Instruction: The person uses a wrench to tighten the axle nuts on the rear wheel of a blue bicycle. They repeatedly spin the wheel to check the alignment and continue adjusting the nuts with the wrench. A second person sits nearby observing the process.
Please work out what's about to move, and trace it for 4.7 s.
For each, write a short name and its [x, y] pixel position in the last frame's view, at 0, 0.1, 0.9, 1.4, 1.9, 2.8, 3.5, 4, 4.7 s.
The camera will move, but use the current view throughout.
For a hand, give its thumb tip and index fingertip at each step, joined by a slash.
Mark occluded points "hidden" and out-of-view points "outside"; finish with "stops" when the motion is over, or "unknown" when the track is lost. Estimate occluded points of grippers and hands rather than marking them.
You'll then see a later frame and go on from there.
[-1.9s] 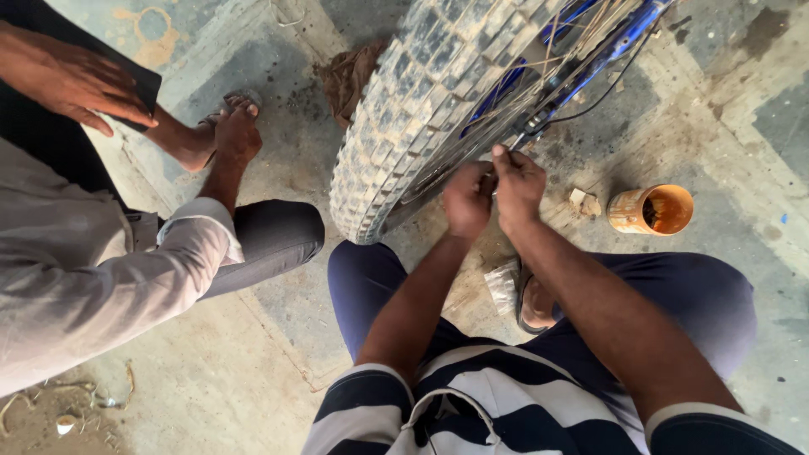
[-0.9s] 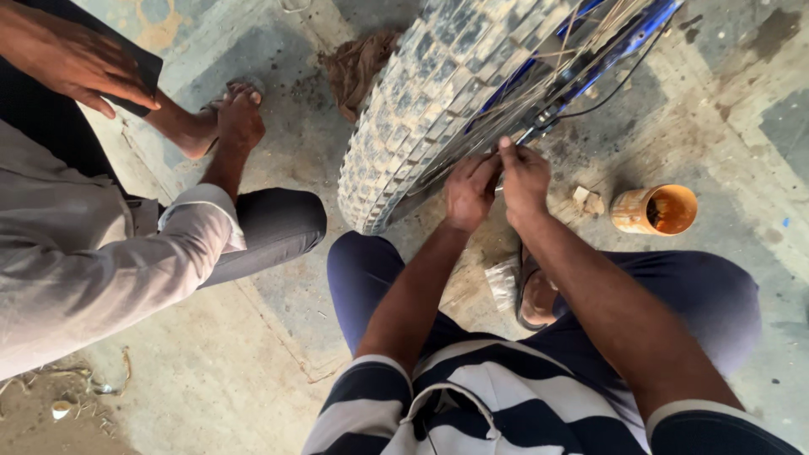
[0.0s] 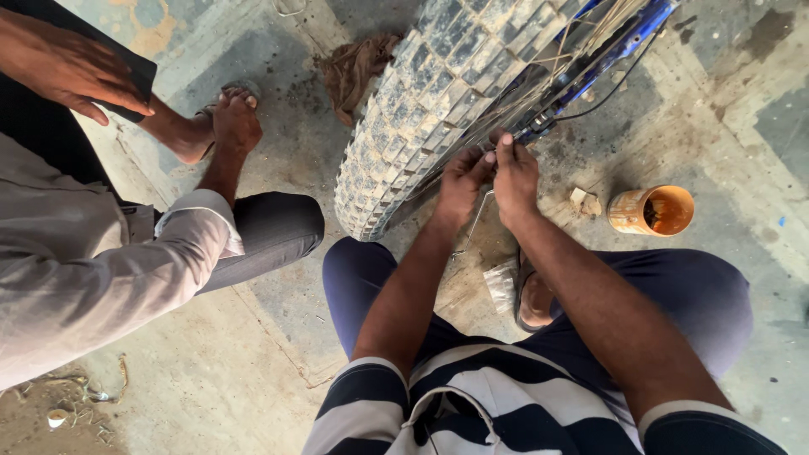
small dark metal brake part: [489, 157] [488, 158] [490, 162] [497, 161] [497, 165] [496, 169] [494, 166] [505, 164] hidden
left hand: [494, 156]/[498, 155] [494, 155]/[491, 147] [493, 158]/[497, 156] [497, 149]/[502, 151] [502, 162]/[501, 157] [490, 146]/[502, 162] [483, 141]/[496, 158] [499, 157]/[502, 155] [515, 159]/[511, 147]
right hand: [509, 137]/[495, 137] [508, 137]/[493, 150] [501, 141]/[497, 160] [510, 141]/[500, 139] [514, 139]/[510, 137] [509, 144]/[511, 140] [506, 144]/[507, 138] [561, 138]/[541, 132] [513, 149]/[514, 141]

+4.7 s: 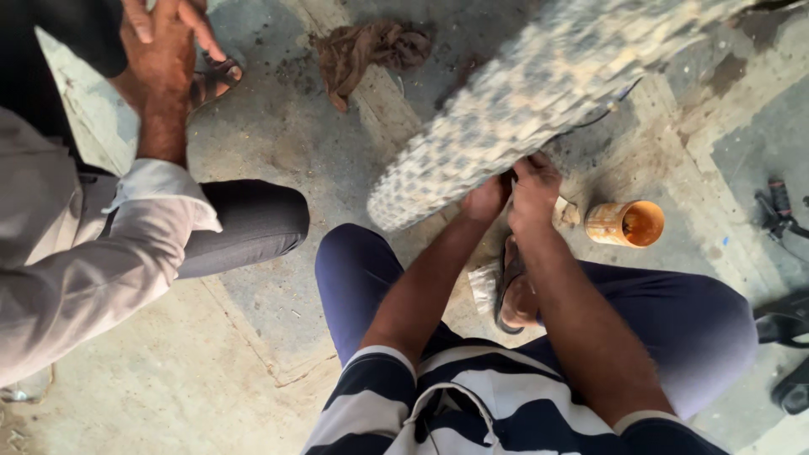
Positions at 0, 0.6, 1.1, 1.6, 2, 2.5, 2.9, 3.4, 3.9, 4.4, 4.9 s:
bicycle rear wheel with knobby tire: [550, 95] [526, 100] [575, 88] [536, 91] stops
left hand: [516, 167]/[513, 154] [457, 216]/[391, 156] [451, 246]/[432, 225] [490, 265]/[466, 233] [500, 272]/[478, 243] [512, 239]/[504, 224] [543, 167]/[534, 154] [548, 163]/[539, 149] [551, 166]/[543, 153] [514, 173]/[514, 179] [508, 164]/[508, 182]
right hand: [517, 157]/[519, 149] [564, 155]/[552, 143] [577, 152]/[553, 132] [584, 147]/[554, 128] [592, 146]/[559, 129] [579, 143]/[554, 130] [561, 143]/[540, 142] [570, 145]/[580, 137] [559, 153]/[568, 139] [538, 171]/[542, 165] [522, 161]/[511, 157]

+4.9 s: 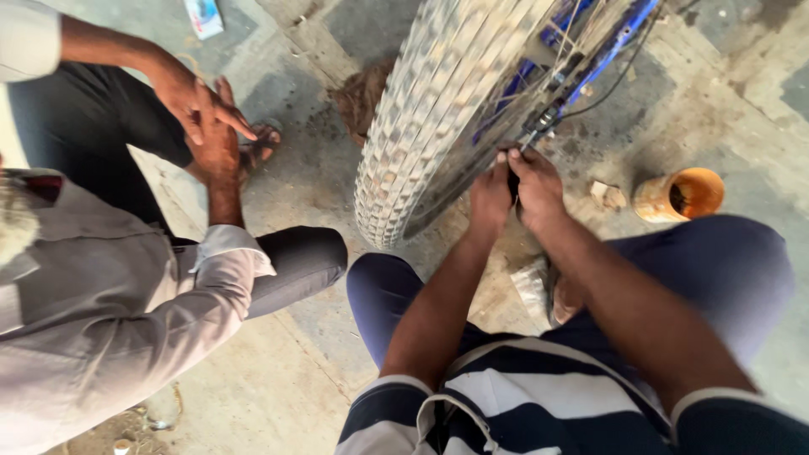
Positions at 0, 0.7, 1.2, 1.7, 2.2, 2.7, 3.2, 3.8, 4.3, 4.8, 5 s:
small dark metal brake part: [512, 177] [506, 175] [505, 176] [499, 177] [499, 173] [497, 165] [496, 155] hidden hidden hidden hidden
left hand: [503, 159]/[510, 176] [495, 164]/[502, 167] [500, 162]/[504, 160] [489, 158]/[500, 164] [507, 172]/[500, 157] [511, 160]/[502, 152] [506, 165]/[506, 145] [511, 154]/[512, 133] stops
right hand: [513, 153]/[503, 152] [509, 158]/[500, 153] [513, 156]/[505, 151] [505, 156]/[502, 150] [506, 154]/[510, 158] [546, 131]/[549, 122] [547, 128]/[545, 119] [539, 119]/[544, 121] [554, 134]/[546, 123] stops

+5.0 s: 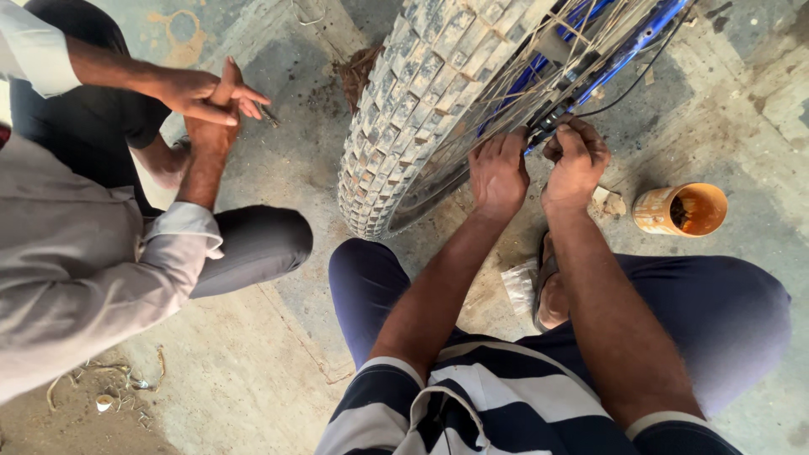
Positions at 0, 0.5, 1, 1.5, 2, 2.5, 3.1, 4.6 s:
small dark metal brake part: hidden [513, 145] [513, 146] [510, 145] [509, 147] [508, 149] [508, 149] [509, 205]
left hand: [518, 154]/[524, 127] [538, 132]/[531, 125] [535, 134]/[531, 130] [534, 132]/[528, 130] [533, 132]/[528, 129] [532, 136]/[528, 131] [532, 138]/[526, 132] [505, 190]/[513, 186]
right hand: [566, 129]/[559, 122] [549, 125]/[554, 123] [553, 122]/[559, 125] [558, 121]/[559, 128] [558, 122]/[556, 121] [546, 121]/[550, 121] [552, 122]/[551, 124] [553, 187]/[547, 182]

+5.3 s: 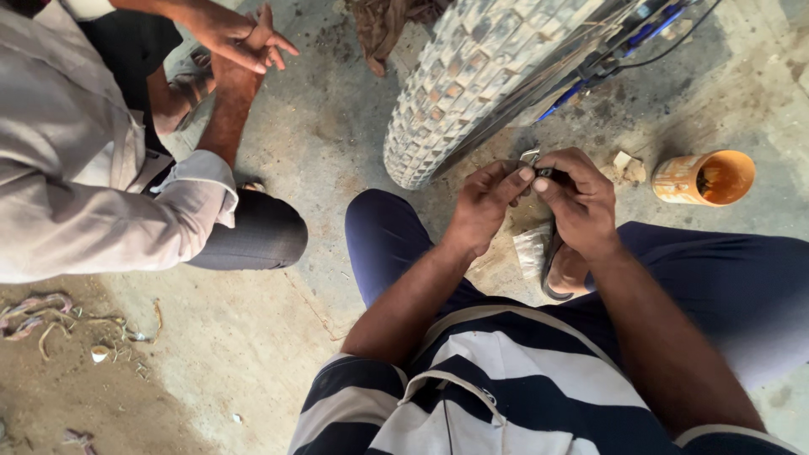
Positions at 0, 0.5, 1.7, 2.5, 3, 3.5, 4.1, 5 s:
small dark metal brake part: [528, 173] [510, 175] [493, 181] [486, 177] [485, 176] [484, 176] [485, 177] [497, 180]
left hand: [529, 172]/[533, 178] [512, 179]/[507, 167] [497, 188]/[498, 180] [486, 188]/[488, 179] [485, 186]/[489, 178] [484, 186]/[486, 178] [484, 187]/[488, 181] [496, 190]/[500, 189]
right hand: [536, 182]/[539, 167] [526, 187]/[526, 166] [537, 176]/[532, 166] [546, 177]/[536, 143] [544, 176]/[539, 143] [547, 175]/[540, 140] [556, 173]/[539, 144] [537, 171]/[540, 167]

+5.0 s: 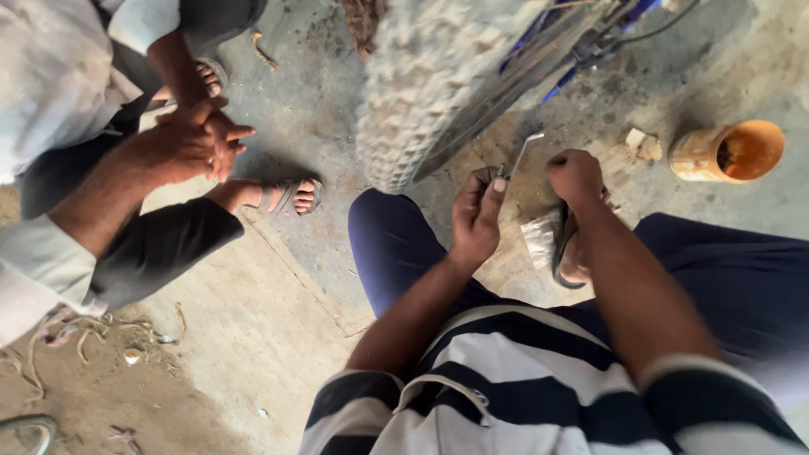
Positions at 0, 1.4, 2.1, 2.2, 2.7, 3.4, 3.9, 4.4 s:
small dark metal brake part: [499, 174] [548, 80] [551, 67] stops
left hand: [498, 185]/[502, 184] [554, 75]/[551, 71] [560, 67]/[555, 66] [558, 67]/[554, 65] [555, 69]/[555, 55] [548, 66]/[551, 50] stops
right hand: [546, 162]/[549, 157] [600, 64]/[599, 55] [585, 51]/[609, 47] [584, 49]/[621, 47] [583, 46]/[616, 42] [632, 72]/[626, 53] [597, 55]/[603, 46] [588, 49]/[597, 39]

